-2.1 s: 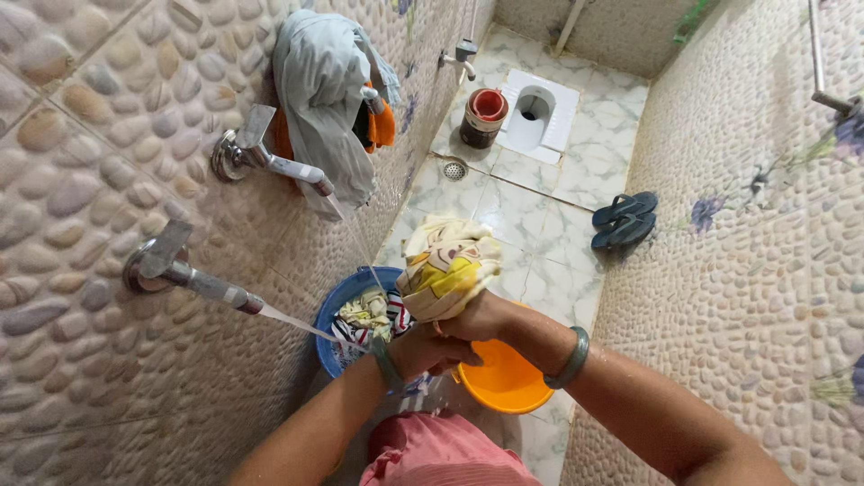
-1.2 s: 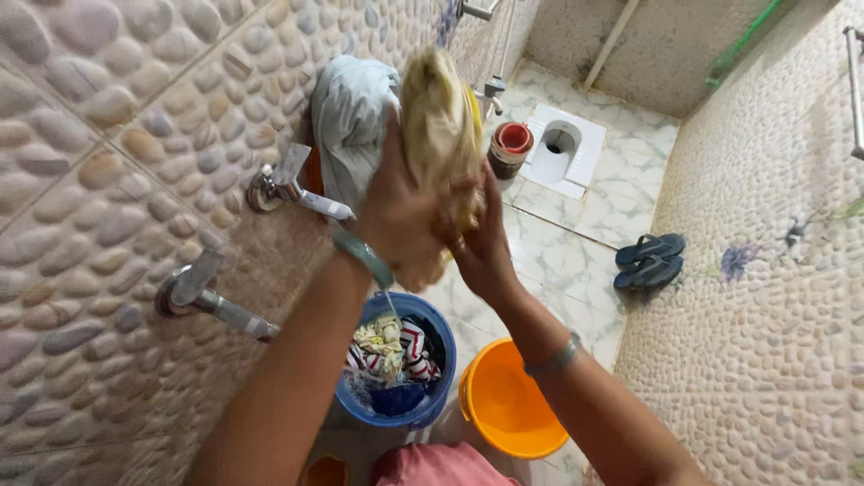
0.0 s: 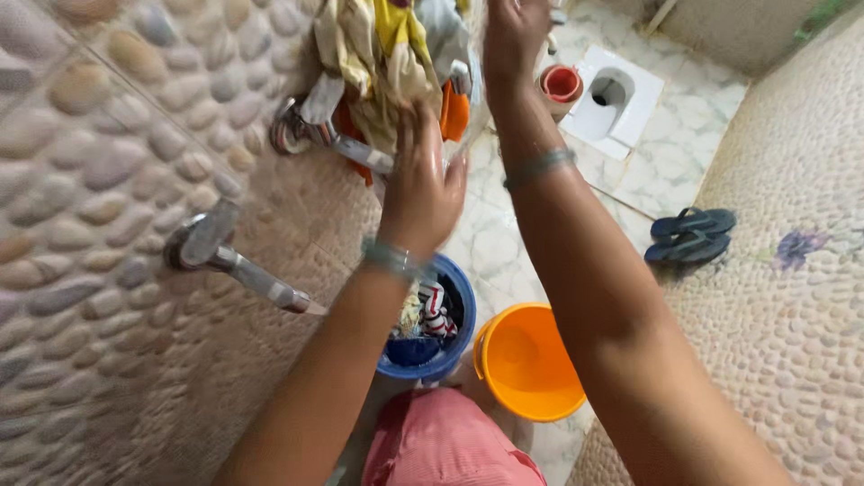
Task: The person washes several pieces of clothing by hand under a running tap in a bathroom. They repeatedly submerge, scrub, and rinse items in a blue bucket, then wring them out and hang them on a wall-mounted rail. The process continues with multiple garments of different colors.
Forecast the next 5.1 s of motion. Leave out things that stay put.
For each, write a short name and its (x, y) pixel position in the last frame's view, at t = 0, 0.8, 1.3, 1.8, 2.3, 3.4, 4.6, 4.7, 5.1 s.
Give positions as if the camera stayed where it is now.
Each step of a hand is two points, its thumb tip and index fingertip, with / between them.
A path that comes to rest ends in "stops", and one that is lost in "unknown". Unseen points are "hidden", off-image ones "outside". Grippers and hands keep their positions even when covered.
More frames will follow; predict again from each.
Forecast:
cream and yellow garment with blue print: (408, 313) (408, 313) (409, 282) (438, 323) (404, 333) (348, 352) (334, 347) (338, 355) (329, 374)
left hand: (462, 157)/(421, 101) (388, 306)/(391, 305) (408, 306)/(398, 292) (414, 320)/(414, 318) (375, 305)/(377, 289) (334, 303)/(344, 302) (342, 309)/(341, 289) (334, 316)/(336, 299) (336, 309)/(343, 295)

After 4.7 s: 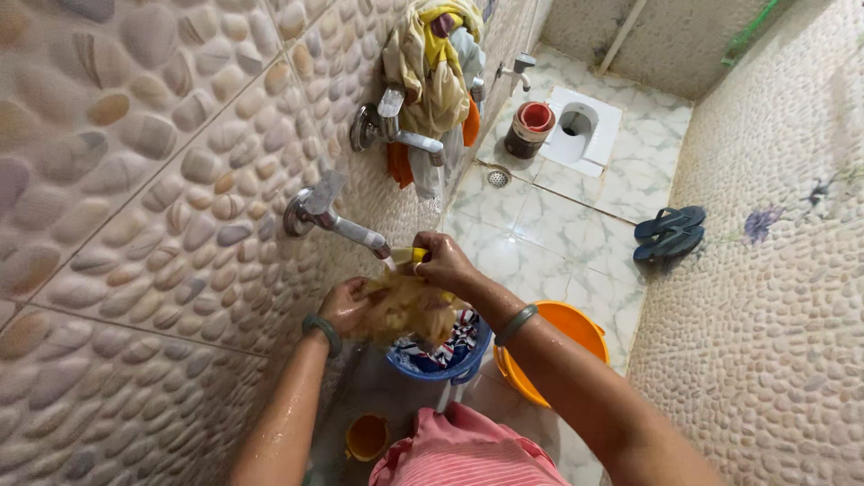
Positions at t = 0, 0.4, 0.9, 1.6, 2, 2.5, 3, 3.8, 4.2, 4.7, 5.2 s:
cream and yellow garment with blue print: (405, 305) (402, 319) (419, 297) (396, 308) (406, 305) (404, 304) (408, 313) (426, 308) (433, 281) (428, 273) (413, 272)
left hand: (383, 294)/(381, 282) (384, 287)/(389, 275) (421, 259)/(422, 251) (358, 263)/(375, 267) (378, 257)/(398, 255) (388, 267)/(394, 260) (395, 287)/(397, 276) (401, 299)/(385, 258) (392, 256)/(379, 262) (346, 236)/(349, 234) (339, 258)/(344, 249)
right hand: (404, 268)/(415, 261) (395, 276)/(387, 264) (446, 296)/(449, 288) (372, 268)/(378, 267) (390, 246)/(392, 244) (431, 304)/(427, 300) (395, 261)/(391, 253) (432, 275)/(450, 267) (490, 253)/(493, 246) (495, 267)/(492, 236) (491, 175)/(478, 171)

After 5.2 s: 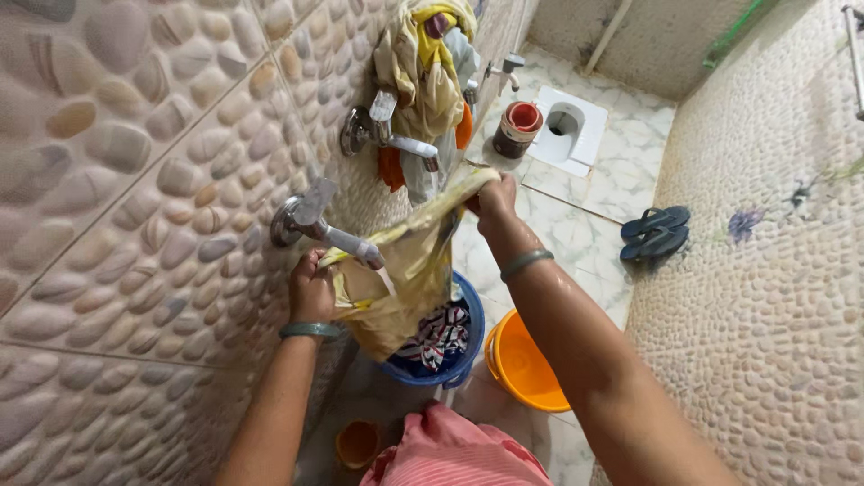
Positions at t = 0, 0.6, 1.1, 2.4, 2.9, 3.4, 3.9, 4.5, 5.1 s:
cream and yellow garment with blue print: (405, 277) (405, 255) (416, 274) (376, 302) (401, 296) (415, 284) (377, 309) (387, 289) (418, 302)
left hand: (329, 264)/(333, 255) (362, 255)/(359, 241) (406, 298)/(394, 247) (354, 303)/(349, 271) (392, 281)/(389, 269) (441, 312)/(419, 286) (354, 315)/(356, 311) (389, 290)/(378, 264) (392, 266)/(397, 258)
right hand: (483, 177)/(470, 173) (434, 219)/(430, 192) (428, 254)/(420, 243) (370, 276)/(367, 244) (422, 275)/(406, 263) (402, 273)/(394, 262) (399, 297)/(403, 271) (391, 287)/(389, 256) (401, 308)/(409, 270)

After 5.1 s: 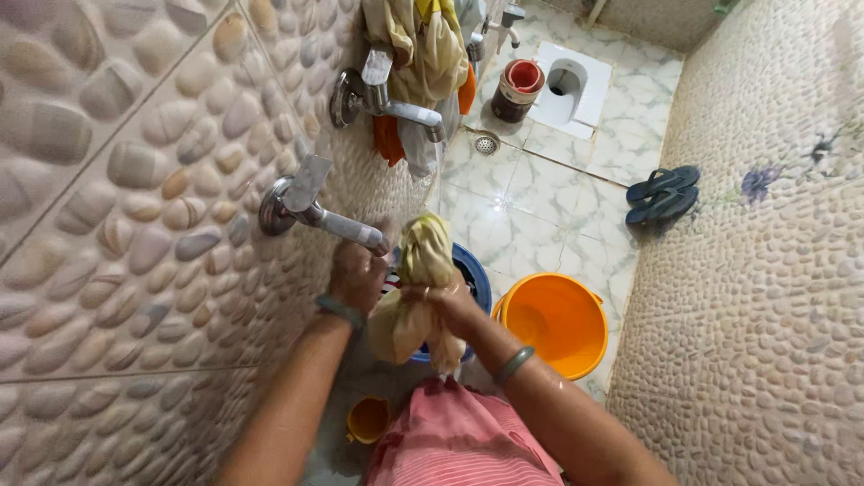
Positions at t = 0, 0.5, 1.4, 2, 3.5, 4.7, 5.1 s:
cream and yellow garment with blue print: (421, 289) (437, 312) (420, 339) (385, 302) (432, 263) (436, 263) (432, 271)
left hand: (393, 252)/(398, 243) (382, 292)/(393, 260) (387, 268)/(390, 261) (414, 300)/(431, 293) (408, 304)/(411, 294) (395, 312)/(406, 296) (391, 302)/(360, 284)
right hand: (404, 297)/(410, 255) (394, 307)/(392, 292) (387, 293)/(391, 291) (388, 280)/(384, 271) (399, 248)/(396, 251) (400, 247)/(397, 248) (368, 269)/(368, 273)

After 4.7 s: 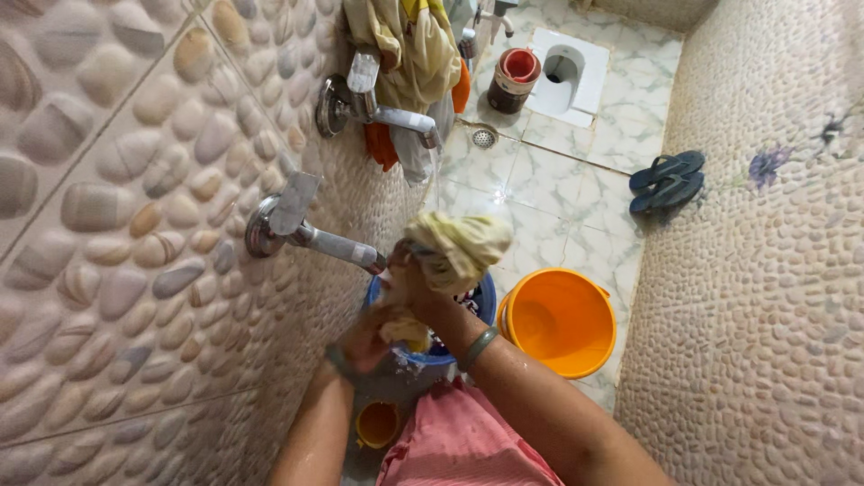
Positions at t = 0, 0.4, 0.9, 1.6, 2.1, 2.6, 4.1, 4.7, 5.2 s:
cream and yellow garment with blue print: (439, 267) (435, 277) (412, 283) (414, 339) (439, 333) (402, 317) (399, 284) (411, 281) (405, 296)
left hand: (399, 320)/(410, 302) (394, 312)/(361, 294) (419, 323)/(411, 303) (414, 294)/(408, 294) (379, 298)/(389, 281) (393, 349)/(401, 337) (393, 287)/(381, 264) (422, 284)/(406, 248) (338, 268)/(344, 275)
right hand: (401, 252)/(398, 254) (369, 277)/(370, 280) (384, 284)/(388, 288) (398, 319)/(402, 362) (421, 331)/(424, 338) (408, 325)/(391, 287) (396, 311)/(404, 271) (417, 306)/(423, 258) (393, 278)/(399, 252)

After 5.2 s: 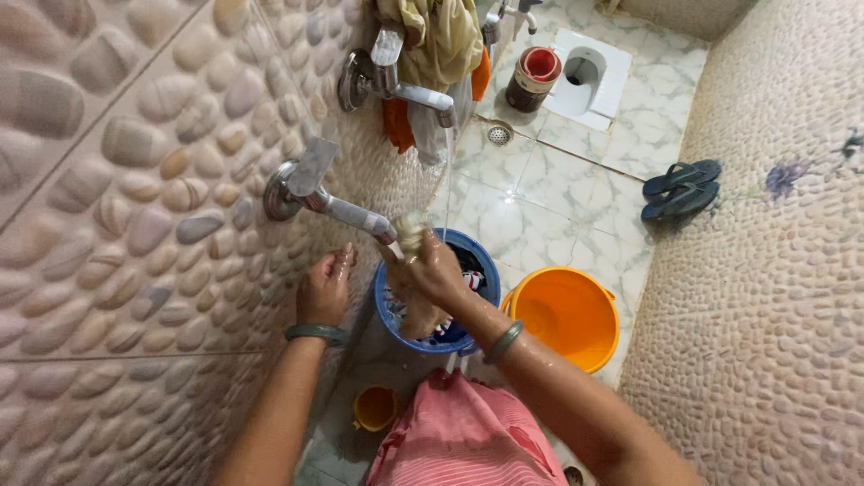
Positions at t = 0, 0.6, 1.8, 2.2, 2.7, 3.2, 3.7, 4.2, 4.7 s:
cream and yellow garment with blue print: (413, 281) (397, 282) (417, 280) (433, 283) (415, 330) (454, 269) (415, 349) (415, 262) (420, 283)
left hand: (349, 247)/(354, 255) (349, 244)/(362, 253) (384, 250)/(394, 247) (421, 228)/(432, 233) (406, 268)/(436, 255) (407, 283)/(413, 230) (413, 273)/(434, 259) (421, 294)/(432, 305) (425, 311)/(396, 272)
right hand: (402, 262)/(410, 237) (414, 268)/(410, 243) (426, 264)/(415, 238) (457, 260)/(449, 237) (406, 301)/(398, 296) (400, 289)/(415, 254) (406, 291)/(399, 290) (402, 254)/(404, 244) (395, 262)/(401, 254)

